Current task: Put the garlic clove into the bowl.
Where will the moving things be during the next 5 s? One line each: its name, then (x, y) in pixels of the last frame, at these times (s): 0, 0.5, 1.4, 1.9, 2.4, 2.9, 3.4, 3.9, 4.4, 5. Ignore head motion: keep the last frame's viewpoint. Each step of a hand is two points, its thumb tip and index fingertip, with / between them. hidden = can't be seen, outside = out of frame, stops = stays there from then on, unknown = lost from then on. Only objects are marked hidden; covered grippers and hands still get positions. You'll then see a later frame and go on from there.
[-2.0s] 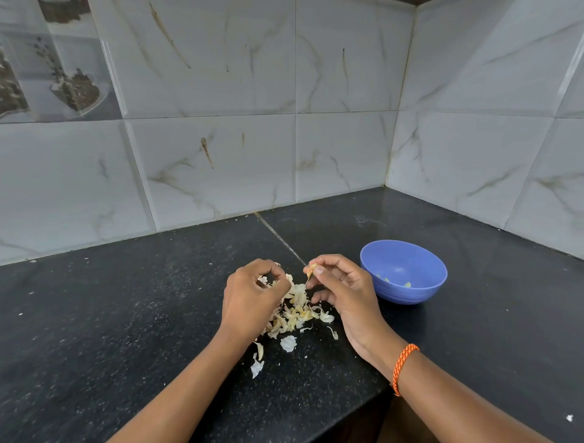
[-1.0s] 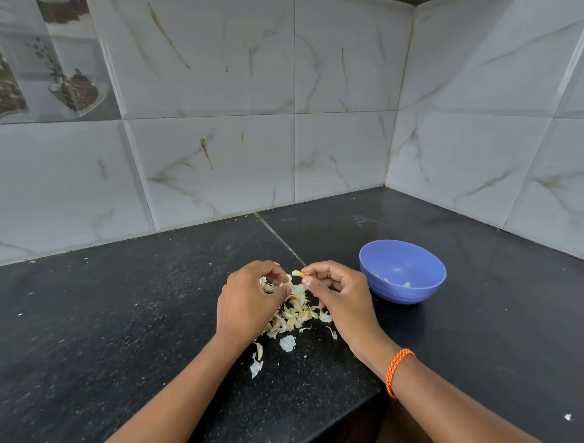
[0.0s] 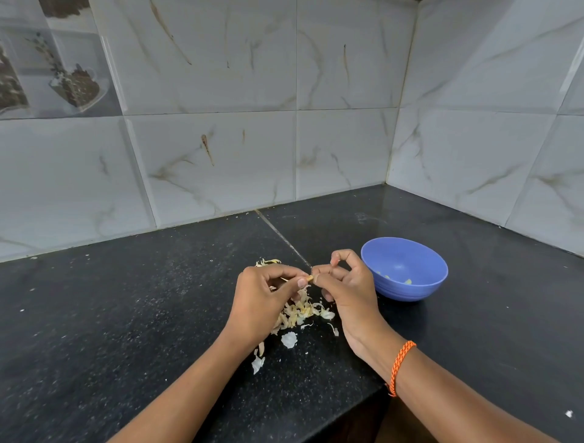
slender pale yellow garlic clove: (308, 278) (303, 272) (297, 271) (299, 276) (297, 274) (299, 277) (305, 273) stops
left hand: (303, 277)/(306, 278) (297, 272)/(301, 271) (297, 277)/(293, 267) (299, 282)/(297, 259) (298, 279)/(296, 256) (302, 280)/(298, 271) (303, 275)/(303, 275) (300, 276)/(303, 278) (296, 272)/(295, 271) (300, 276)/(301, 275)
right hand: (314, 275)/(330, 266) (302, 280)/(326, 271) (308, 284)/(303, 269) (306, 281)/(303, 264) (307, 278)/(306, 274) (304, 277)/(300, 272) (308, 274)/(311, 261) (309, 276)/(308, 259) (308, 273)/(307, 264) (308, 275)/(305, 273)

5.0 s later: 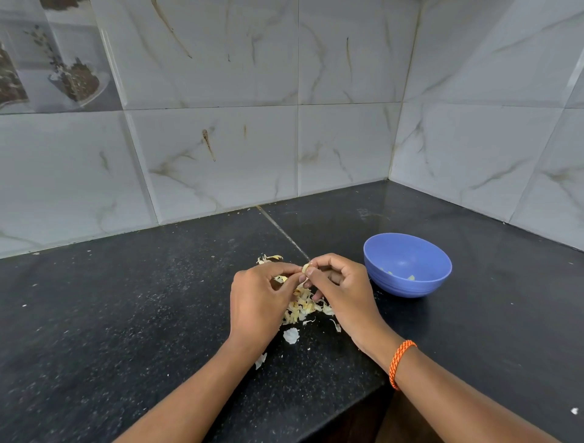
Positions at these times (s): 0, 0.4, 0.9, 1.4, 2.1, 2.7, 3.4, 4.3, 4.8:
left hand: (302, 272)/(304, 271) (300, 275)/(306, 264) (303, 278)/(310, 267) (304, 275)/(309, 272) (308, 278)/(318, 274) (296, 260)/(303, 263) (299, 268)/(302, 263) (301, 268)/(300, 267) (303, 271)/(306, 266)
right hand: (310, 271)/(307, 269) (313, 274)/(309, 273) (310, 273)/(307, 272) (312, 274)/(310, 273) (316, 276)/(314, 277) (316, 264)/(311, 250) (306, 272)/(309, 269) (310, 273)/(307, 271) (313, 275)/(315, 278)

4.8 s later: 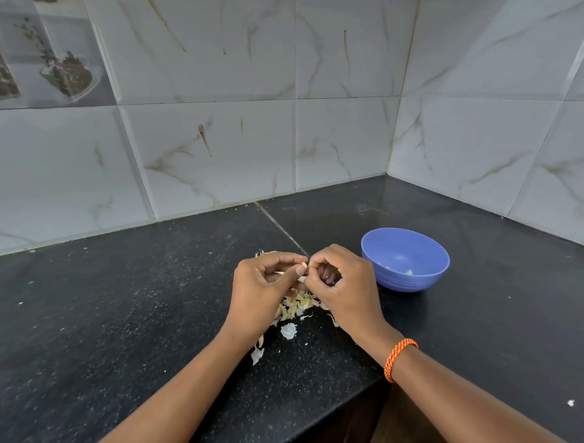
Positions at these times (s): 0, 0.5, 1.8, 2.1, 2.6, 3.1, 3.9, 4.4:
slender pale yellow garlic clove: (304, 266) (300, 266) (305, 269) (304, 270) (301, 265) (292, 263) (300, 264) (337, 240)
left hand: (300, 266)/(303, 261) (299, 265)/(296, 263) (303, 269)/(302, 268) (302, 270)/(301, 269) (298, 266)/(298, 263) (290, 261)/(289, 262) (293, 261)/(300, 262) (281, 259)/(288, 249)
right hand: (310, 270)/(313, 273) (306, 270)/(304, 268) (309, 270)/(305, 275) (309, 272)/(304, 275) (311, 266)/(308, 278) (295, 276)/(302, 252) (310, 263)/(317, 238) (348, 236)/(346, 219)

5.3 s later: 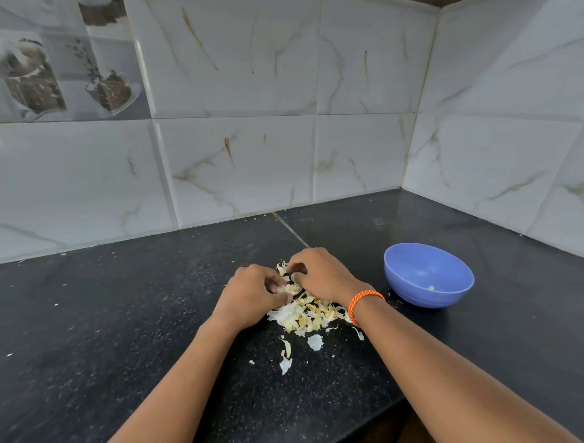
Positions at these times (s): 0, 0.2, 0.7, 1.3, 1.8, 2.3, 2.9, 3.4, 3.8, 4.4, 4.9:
left hand: (290, 296)/(286, 287) (283, 289)/(287, 285) (278, 266)/(279, 263) (277, 269)/(278, 268) (279, 281)/(284, 290) (274, 290)/(279, 294) (275, 302)/(273, 307) (276, 280)/(263, 296) (304, 318)/(300, 312) (303, 295)/(300, 287) (312, 285)/(308, 294)
right hand: (296, 273)/(288, 274) (294, 268)/(286, 274) (300, 277)/(289, 266) (299, 269)/(292, 268) (287, 311)/(279, 304) (298, 276)/(287, 276) (289, 304)/(287, 304) (288, 278)/(289, 278) (308, 294)/(302, 298) (304, 288)/(303, 280) (342, 278)/(337, 283)

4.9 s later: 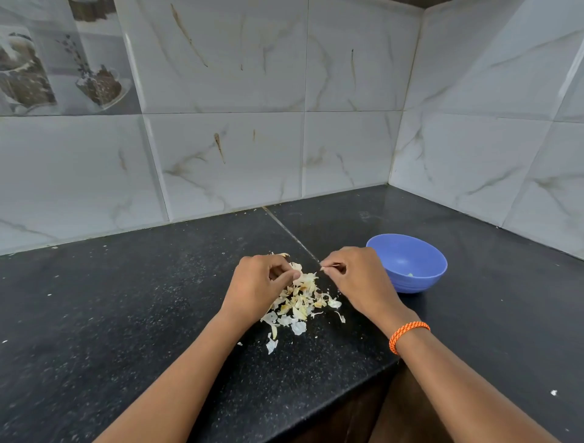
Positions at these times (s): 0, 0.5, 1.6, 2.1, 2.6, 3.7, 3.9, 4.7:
small whitish garlic clove: hidden hidden (314, 272) (314, 270) (323, 265) (315, 272) (313, 270) (307, 266)
left hand: (298, 273)/(294, 281) (289, 266)/(296, 255) (314, 272)/(311, 275) (305, 277)/(304, 283) (298, 268)/(313, 261) (309, 271)/(313, 274) (308, 271)/(312, 276) (301, 264)/(306, 265)
right hand: (326, 266)/(321, 271) (337, 279)/(322, 281) (319, 272)/(317, 267) (322, 269)/(315, 266) (323, 268)/(323, 254) (320, 272)/(318, 251) (320, 270)/(319, 255) (317, 272)/(317, 247)

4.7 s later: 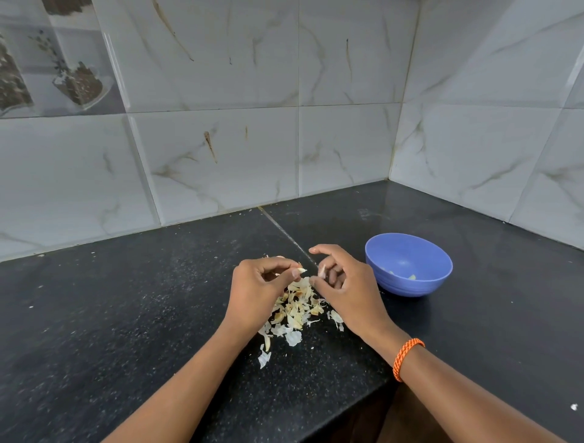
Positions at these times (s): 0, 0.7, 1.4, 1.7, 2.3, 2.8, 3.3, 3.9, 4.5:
left hand: (295, 269)/(300, 270) (295, 272)/(299, 272) (295, 273)/(299, 273) (296, 273)/(299, 274) (294, 273)/(297, 273) (300, 276)/(300, 273) (300, 273)/(300, 271) (309, 272)/(293, 283) (271, 260)/(291, 257)
right hand: (312, 277)/(312, 250) (325, 259)/(312, 255) (311, 272)/(319, 252) (306, 272)/(326, 257) (318, 271)/(321, 251) (312, 276)/(309, 268) (310, 274)/(309, 272) (312, 273)/(313, 271) (325, 263)/(327, 278)

